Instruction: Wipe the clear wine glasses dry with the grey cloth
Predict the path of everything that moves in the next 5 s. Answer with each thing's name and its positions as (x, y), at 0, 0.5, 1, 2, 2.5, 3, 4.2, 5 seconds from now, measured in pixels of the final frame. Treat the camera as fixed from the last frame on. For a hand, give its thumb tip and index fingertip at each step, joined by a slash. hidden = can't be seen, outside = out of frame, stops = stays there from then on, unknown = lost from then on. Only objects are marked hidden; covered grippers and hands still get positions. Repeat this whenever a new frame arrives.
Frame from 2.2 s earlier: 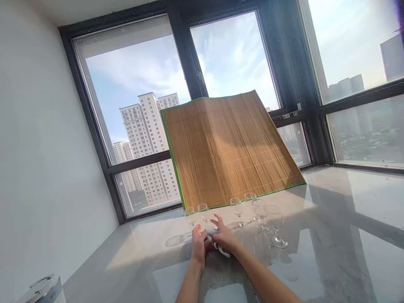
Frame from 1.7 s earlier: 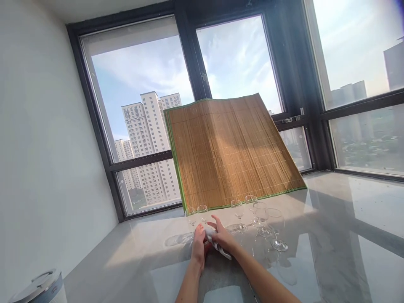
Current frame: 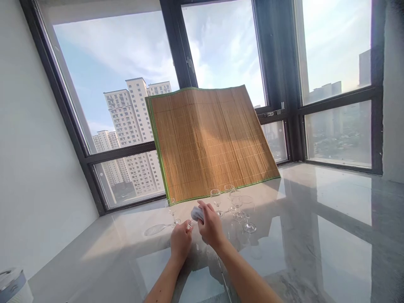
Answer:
grey cloth: (198, 215) (201, 221) (201, 220) (202, 226) (206, 220) (204, 225) (214, 263) (214, 263)
clear wine glass: (193, 220) (193, 223) (194, 223) (196, 226) (198, 222) (180, 215) (203, 226) (223, 210)
left hand: (190, 227)/(191, 224) (186, 229)/(190, 226) (187, 228)/(192, 228) (187, 232)/(195, 224) (192, 226)/(196, 225) (194, 219)/(197, 223) (206, 227)/(207, 232) (172, 224)/(173, 220)
right hand: (204, 220)/(197, 202) (206, 226)/(200, 208) (203, 221)/(206, 206) (208, 232)/(207, 215) (210, 222)/(212, 209) (210, 229)/(213, 212) (205, 223)/(214, 204) (220, 214)/(228, 197)

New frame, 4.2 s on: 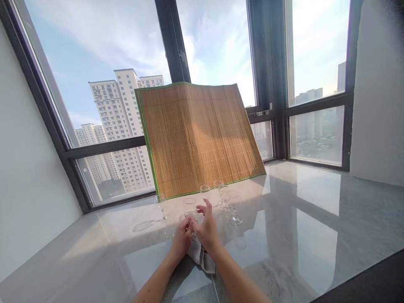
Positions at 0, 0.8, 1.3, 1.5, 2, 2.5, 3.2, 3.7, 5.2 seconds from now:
grey cloth: (201, 256) (201, 256) (201, 256) (201, 256) (201, 256) (201, 256) (207, 268) (199, 242) (205, 217)
clear wine glass: (191, 221) (211, 205) (211, 204) (211, 204) (211, 203) (210, 203) (208, 206) stops
clear wine glass: (162, 208) (162, 208) (162, 208) (162, 208) (162, 208) (163, 205) (163, 211) (181, 206) (189, 215)
left hand: (195, 221)/(195, 227) (161, 220)/(162, 216) (167, 218)/(166, 214) (168, 216)/(166, 213) (168, 220)/(167, 214) (172, 223)/(169, 219) (167, 223)/(164, 221) (177, 218)/(179, 222) (179, 220)/(183, 217)
right hand: (193, 217)/(203, 200) (208, 209)/(217, 192) (208, 208)/(218, 195) (209, 212)/(217, 199) (209, 216)/(216, 204) (211, 213)/(215, 202) (205, 251)/(192, 221) (205, 239)/(197, 213) (211, 221)/(208, 204)

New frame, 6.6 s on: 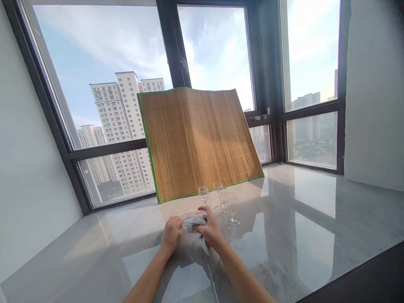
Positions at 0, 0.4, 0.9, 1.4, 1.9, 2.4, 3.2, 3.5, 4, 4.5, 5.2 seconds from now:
grey cloth: (195, 224) (205, 212) (195, 229) (244, 193) (249, 201) (251, 203) (250, 206) (249, 206) (248, 206) (248, 206) (245, 204)
clear wine glass: (188, 224) (189, 222) (175, 213) (195, 218) (209, 223) (215, 218) (209, 219) (214, 216) (215, 215) (170, 222) (164, 208)
left hand: (183, 225)/(188, 228) (190, 224)/(191, 225) (180, 214)/(183, 218) (203, 225)/(204, 231) (212, 235)/(210, 238) (214, 240)/(217, 236) (211, 239)/(213, 237) (214, 248)/(216, 232) (220, 250)/(220, 230) (174, 254)/(176, 238) (196, 231)/(197, 226)
right hand: (195, 228)/(198, 211) (206, 212)/(211, 203) (193, 228)/(196, 212) (245, 199)/(248, 189) (251, 202)/(254, 193) (253, 204)/(257, 195) (253, 207)/(257, 197) (252, 206)/(256, 197) (250, 207)/(253, 197) (250, 207)/(254, 198) (249, 207)/(251, 196)

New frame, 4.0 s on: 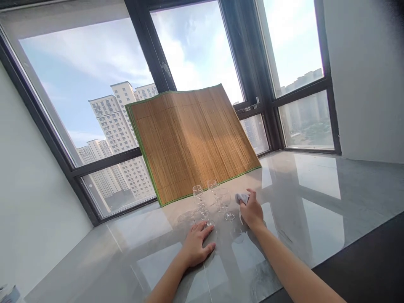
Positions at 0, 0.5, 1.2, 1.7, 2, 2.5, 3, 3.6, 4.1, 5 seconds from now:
grey cloth: (242, 199) (241, 200) (239, 198) (242, 198) (242, 199) (242, 199) (239, 198) (239, 199) (232, 203) (237, 207)
clear wine glass: (203, 207) (203, 207) (203, 207) (200, 205) (200, 221) (157, 217) stops
clear wine glass: (203, 213) (165, 224) (156, 211) stops
clear wine glass: (226, 204) (226, 204) (226, 204) (226, 204) (226, 204) (226, 204) (226, 204) (225, 202) (222, 203) (170, 229)
left hand: (214, 246)/(215, 227) (173, 253)/(175, 239) (193, 229)/(195, 225) (208, 234)/(210, 221) (211, 267)/(213, 245) (164, 240)/(164, 232) (203, 241)/(205, 239) (238, 230)/(238, 216) (235, 227)/(234, 214) (183, 253)/(185, 240)
right hand: (243, 200)/(247, 191) (244, 201)/(247, 191) (243, 201)/(244, 190) (244, 200)/(246, 190) (244, 200)/(247, 190) (244, 201)/(246, 190) (244, 201)/(244, 190) (243, 200)/(245, 189) (239, 207)/(234, 194) (242, 209)/(236, 198)

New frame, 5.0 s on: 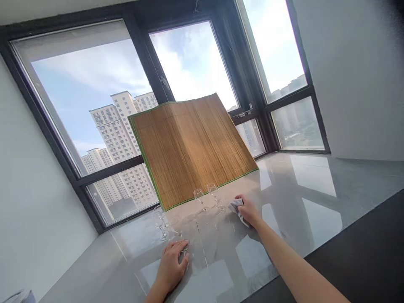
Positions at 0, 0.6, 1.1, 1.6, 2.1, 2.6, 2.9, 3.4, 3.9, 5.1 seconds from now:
clear wine glass: (175, 231) (160, 237) (160, 230) (159, 234) stops
clear wine glass: hidden hidden hidden (215, 200) (209, 228) (175, 210) stops
clear wine glass: (200, 199) (200, 199) (200, 199) (200, 199) (200, 199) (200, 199) (200, 199) (200, 199) (177, 223) (176, 221)
left hand: (188, 253)/(189, 241) (172, 252)/(169, 245) (181, 251)/(179, 244) (227, 220)/(225, 207) (219, 258)/(221, 241) (188, 224)/(184, 220) (191, 221)/(192, 220) (213, 218)/(210, 209) (194, 239)/(191, 230) (219, 227)/(219, 216)

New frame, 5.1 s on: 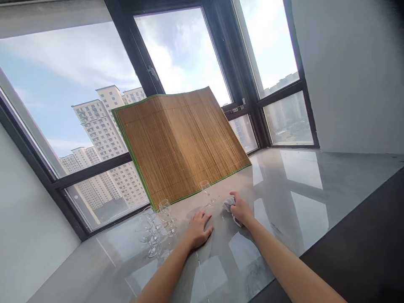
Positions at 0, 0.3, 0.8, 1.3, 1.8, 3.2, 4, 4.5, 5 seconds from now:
grey cloth: (229, 206) (229, 205) (231, 205) (231, 205) (230, 207) (230, 206) (198, 213) (193, 222) (195, 211)
clear wine glass: (206, 192) (206, 192) (203, 219) (170, 232) (169, 236) (200, 231) (190, 217) (185, 221) (193, 223)
left hand: (213, 228)/(213, 216) (217, 214)/(214, 203) (215, 254)/(215, 234) (187, 253)/(179, 242) (189, 255)/(191, 259) (194, 234)/(197, 230) (187, 229)/(190, 228) (182, 226)/(185, 237) (186, 237)/(190, 235)
right hand: (235, 208)/(230, 195) (236, 208)/(230, 195) (236, 208)/(231, 195) (236, 208)/(231, 195) (236, 208)/(231, 196) (236, 209)/(230, 196) (199, 217)/(199, 203) (194, 223)/(194, 208) (196, 213)/(195, 202)

